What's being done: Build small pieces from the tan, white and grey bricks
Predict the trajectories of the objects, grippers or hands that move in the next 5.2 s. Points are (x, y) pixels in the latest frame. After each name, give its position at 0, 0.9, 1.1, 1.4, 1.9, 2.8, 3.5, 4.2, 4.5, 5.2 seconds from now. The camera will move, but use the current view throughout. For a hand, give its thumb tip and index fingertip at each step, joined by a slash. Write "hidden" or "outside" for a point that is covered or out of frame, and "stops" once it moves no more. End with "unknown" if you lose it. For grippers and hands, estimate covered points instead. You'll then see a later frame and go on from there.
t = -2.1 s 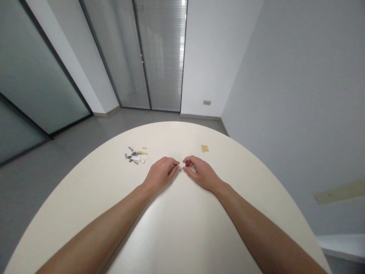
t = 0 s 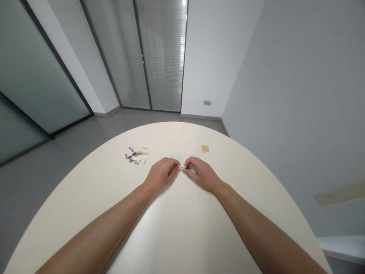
left hand: (176, 168)/(178, 167) (177, 168)/(179, 166) (177, 167)/(179, 166) (178, 168)/(183, 165) (178, 168)/(184, 162) (178, 168)/(184, 162) (176, 167)/(176, 166) (179, 170)/(184, 162) (180, 170)/(183, 161) (179, 168)/(180, 161)

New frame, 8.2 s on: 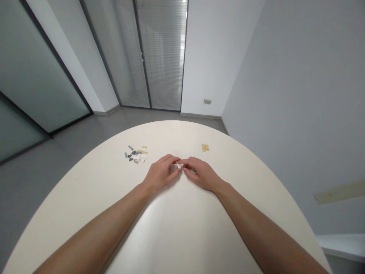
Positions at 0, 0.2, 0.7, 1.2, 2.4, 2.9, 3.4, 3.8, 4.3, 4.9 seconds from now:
right hand: (186, 169)/(177, 164) (186, 169)/(177, 163) (185, 169)/(176, 162) (185, 169)/(178, 165) (184, 168)/(185, 164) (184, 168)/(184, 164) (183, 169)/(183, 165) stops

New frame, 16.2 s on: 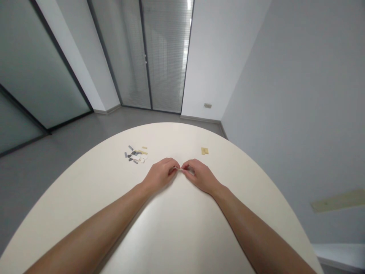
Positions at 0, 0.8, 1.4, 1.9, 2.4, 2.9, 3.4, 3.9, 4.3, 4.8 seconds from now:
right hand: (184, 171)/(183, 171) (185, 171)/(184, 172) (185, 172)/(183, 172) (185, 172)/(182, 172) (184, 174)/(181, 174) (183, 175)/(177, 175) (186, 168)/(187, 157) stops

